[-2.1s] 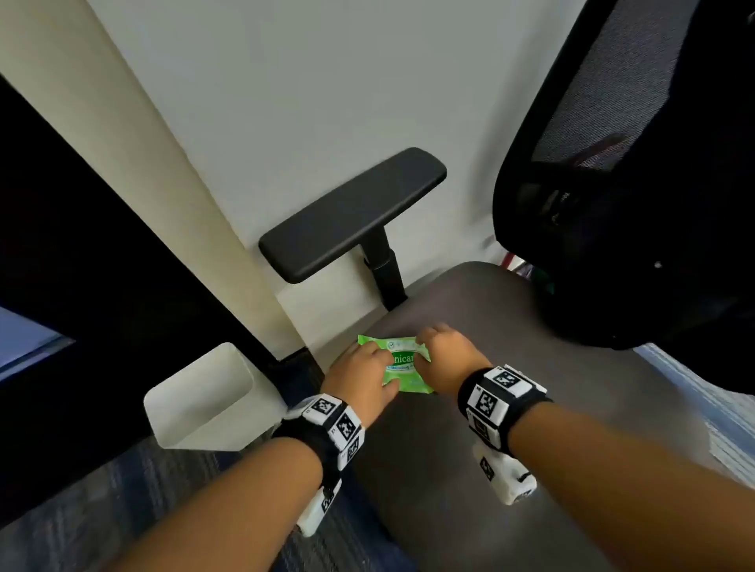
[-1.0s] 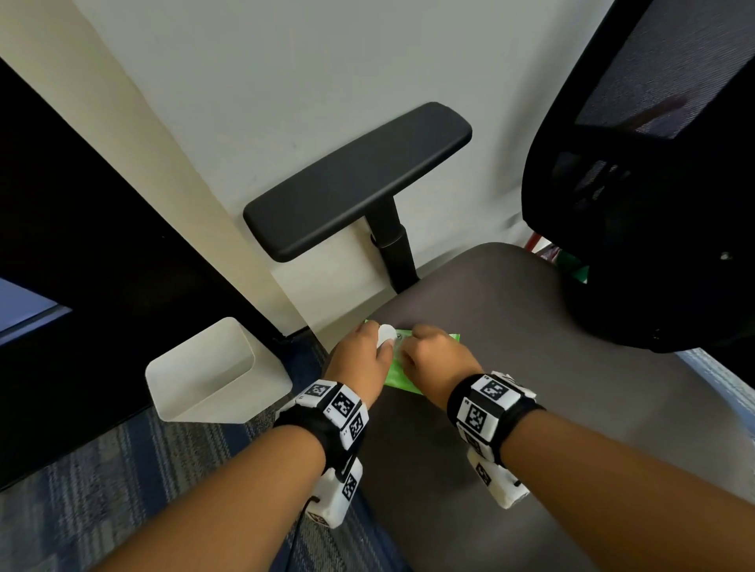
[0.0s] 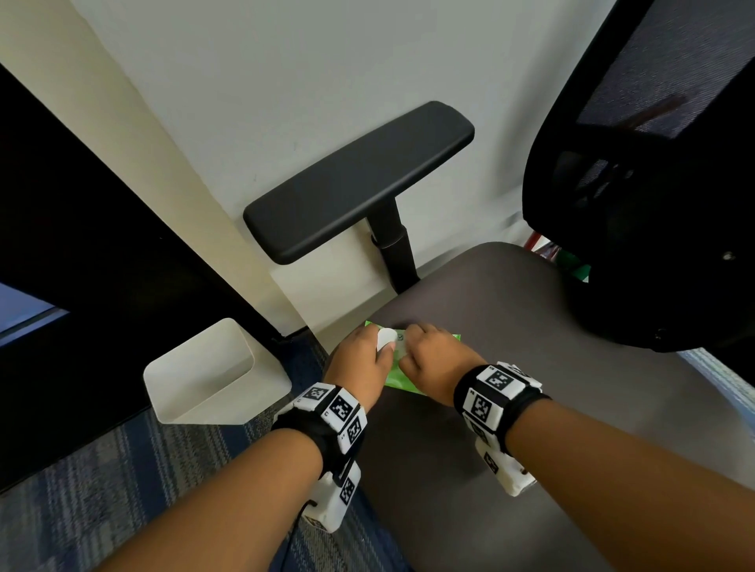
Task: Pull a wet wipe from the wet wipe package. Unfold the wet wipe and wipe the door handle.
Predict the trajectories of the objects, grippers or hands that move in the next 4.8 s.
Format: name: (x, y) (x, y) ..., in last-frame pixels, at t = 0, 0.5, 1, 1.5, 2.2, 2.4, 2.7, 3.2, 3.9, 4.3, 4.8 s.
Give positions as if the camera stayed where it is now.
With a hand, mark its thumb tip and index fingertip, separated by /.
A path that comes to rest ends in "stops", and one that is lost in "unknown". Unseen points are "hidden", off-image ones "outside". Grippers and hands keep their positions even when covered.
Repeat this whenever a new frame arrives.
green wet wipe package: (401, 360) (405, 367) (412, 361) (413, 361) (390, 391) (390, 391) (390, 391) (390, 391) hidden hidden hidden
white wet wipe: hidden (405, 347) (423, 318) (427, 327) (378, 340) (344, 345) (206, 296) hidden hidden hidden hidden
left hand: (391, 341)/(382, 339) (391, 343)/(382, 341) (416, 386)/(422, 352) (420, 384)/(428, 359) (361, 317)/(362, 317) (319, 311)/(317, 323) (168, 246)/(175, 276) unknown
right hand: (401, 355)/(407, 340) (405, 331)/(418, 341) (435, 295)/(445, 321) (418, 319)/(428, 325) (379, 310)/(369, 302) (338, 317)/(331, 317) (223, 254)/(225, 281) unknown

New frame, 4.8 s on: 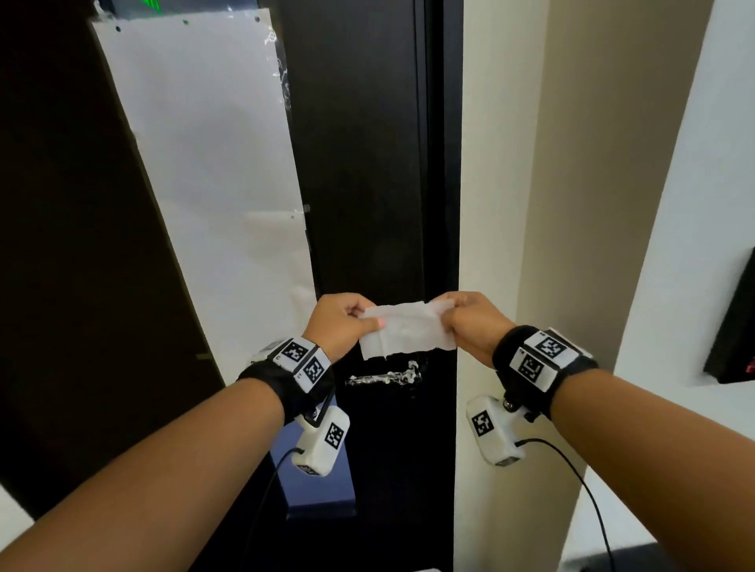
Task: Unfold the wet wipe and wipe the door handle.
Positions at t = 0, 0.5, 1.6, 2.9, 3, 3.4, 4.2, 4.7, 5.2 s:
white wet wipe: (407, 328) (402, 340) (404, 353) (388, 370) (387, 369) (389, 375) (371, 375) (364, 376) (357, 378)
left hand: (385, 321)/(380, 317) (382, 323)/(386, 319) (380, 350)/(389, 358) (357, 321)/(360, 277) (357, 322)/(360, 278) (359, 331)/(366, 292) (356, 326)/(362, 297) stops
right hand: (445, 326)/(424, 317) (391, 329)/(400, 335) (424, 366)/(411, 354) (404, 385)/(401, 358) (403, 385)/(399, 358) (384, 392)/(382, 365) (366, 395)/(365, 364) (359, 396)/(356, 365) (350, 397)/(348, 367)

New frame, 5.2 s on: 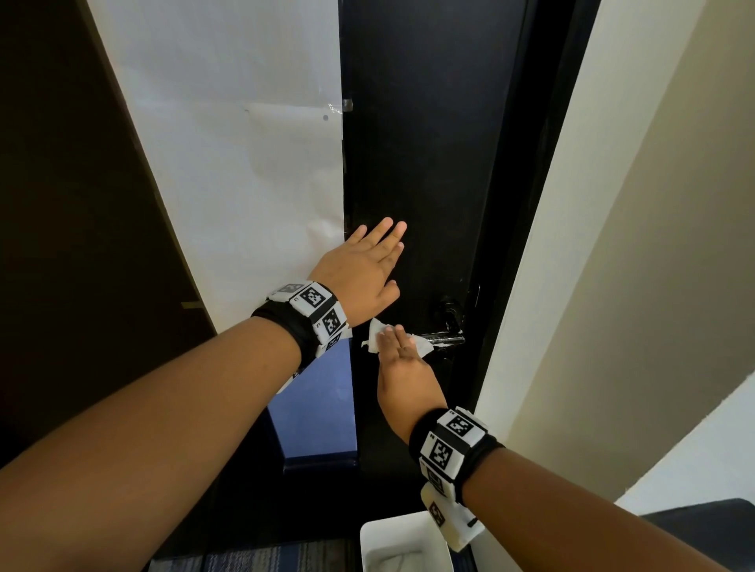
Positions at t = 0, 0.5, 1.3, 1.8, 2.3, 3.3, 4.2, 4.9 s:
white wet wipe: (394, 340) (383, 342) (371, 346) (413, 335) (422, 337) (450, 303) (460, 339) (448, 344)
left hand: (397, 277)/(403, 239) (396, 278)/(404, 238) (380, 276)/(394, 252) (397, 303)/(403, 302) (419, 326)/(419, 327) (410, 301)/(405, 256) stops
right hand: (387, 362)/(382, 326) (378, 366)/(369, 328) (392, 330)/(372, 330) (428, 314)/(407, 308) (437, 310)/(416, 320) (456, 319)/(441, 305) (460, 346)/(461, 328) (437, 355)/(442, 336)

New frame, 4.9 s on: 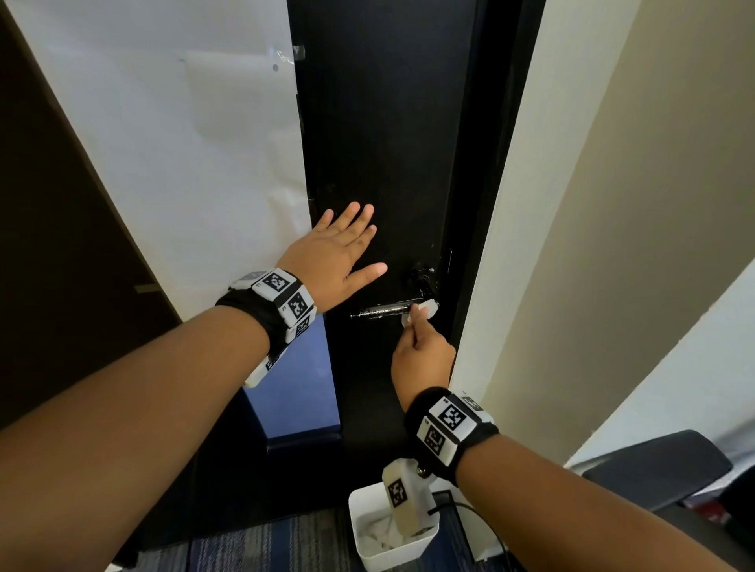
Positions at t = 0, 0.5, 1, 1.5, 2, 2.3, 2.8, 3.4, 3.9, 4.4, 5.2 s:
white wet wipe: (422, 310) (367, 326) (334, 334) (385, 314) (394, 321) (379, 324) (403, 297) (402, 293) (412, 293) (392, 296) (340, 320)
left hand: (383, 266)/(374, 225) (382, 265)/(374, 224) (375, 260)/(374, 226) (369, 291)/(380, 297) (381, 304)/(377, 315) (376, 295)/(375, 309) (370, 270)/(377, 278) (364, 285)/(364, 243) (358, 287)/(365, 245) (340, 284)/(362, 243) (314, 284)/(350, 242)
right hand: (413, 321)/(416, 302) (374, 328)/(378, 307) (348, 325)/(336, 315) (405, 286)/(386, 287) (398, 287)/(387, 283) (384, 307)/(378, 299) (412, 286)/(405, 262) (411, 292)/(400, 291) (419, 287)/(413, 294) (403, 291)/(392, 294) (349, 312)/(332, 316)

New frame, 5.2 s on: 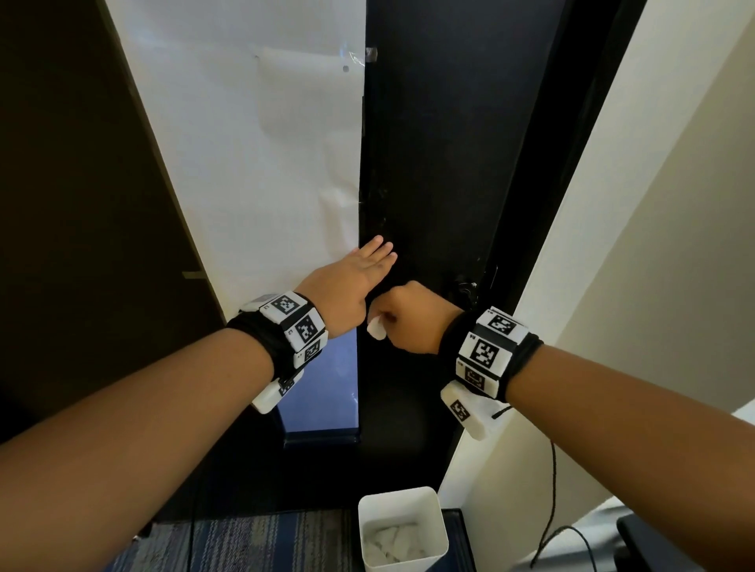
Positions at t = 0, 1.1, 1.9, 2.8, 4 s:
white wet wipe: (376, 327) (438, 310) (365, 349) (455, 330) (423, 332)
left hand: (355, 288)/(395, 248) (379, 298)/(410, 255) (355, 298)/(392, 253) (376, 303)/(405, 257) (358, 306)/(386, 262)
right hand: (387, 319)/(369, 322) (446, 313)/(440, 319) (381, 350)/(369, 345) (462, 334)/(460, 325) (448, 324)/(433, 317)

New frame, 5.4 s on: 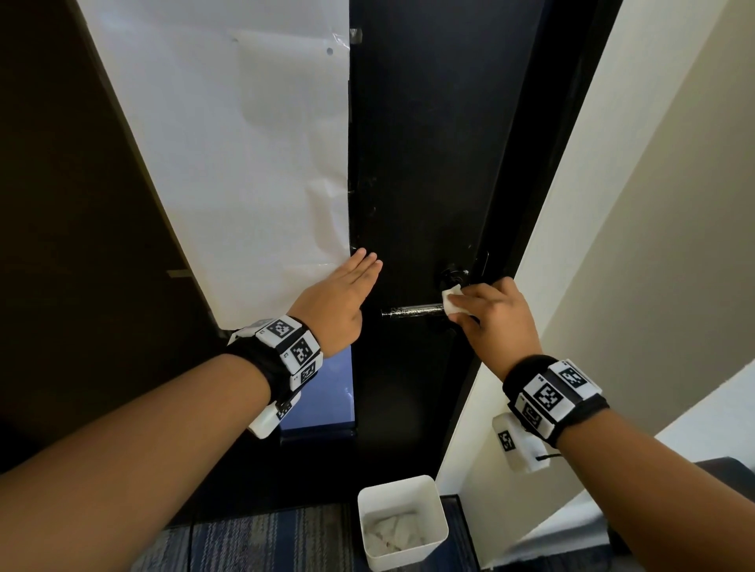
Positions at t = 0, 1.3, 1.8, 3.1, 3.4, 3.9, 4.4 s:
white wet wipe: (453, 301) (431, 281) (473, 294) (480, 302) (464, 260) (471, 262) (512, 280)
left hand: (356, 301)/(381, 256) (336, 298)/(364, 250) (345, 306)/(371, 258) (340, 304)/(364, 258) (341, 306)/(366, 259) (331, 310)/(355, 262) (363, 308)/(385, 261)
right hand: (456, 316)/(451, 302) (422, 276)/(422, 282) (472, 289)/(469, 295) (480, 288)/(477, 300) (468, 253)/(464, 252) (473, 258)/(468, 258) (516, 270)/(511, 278)

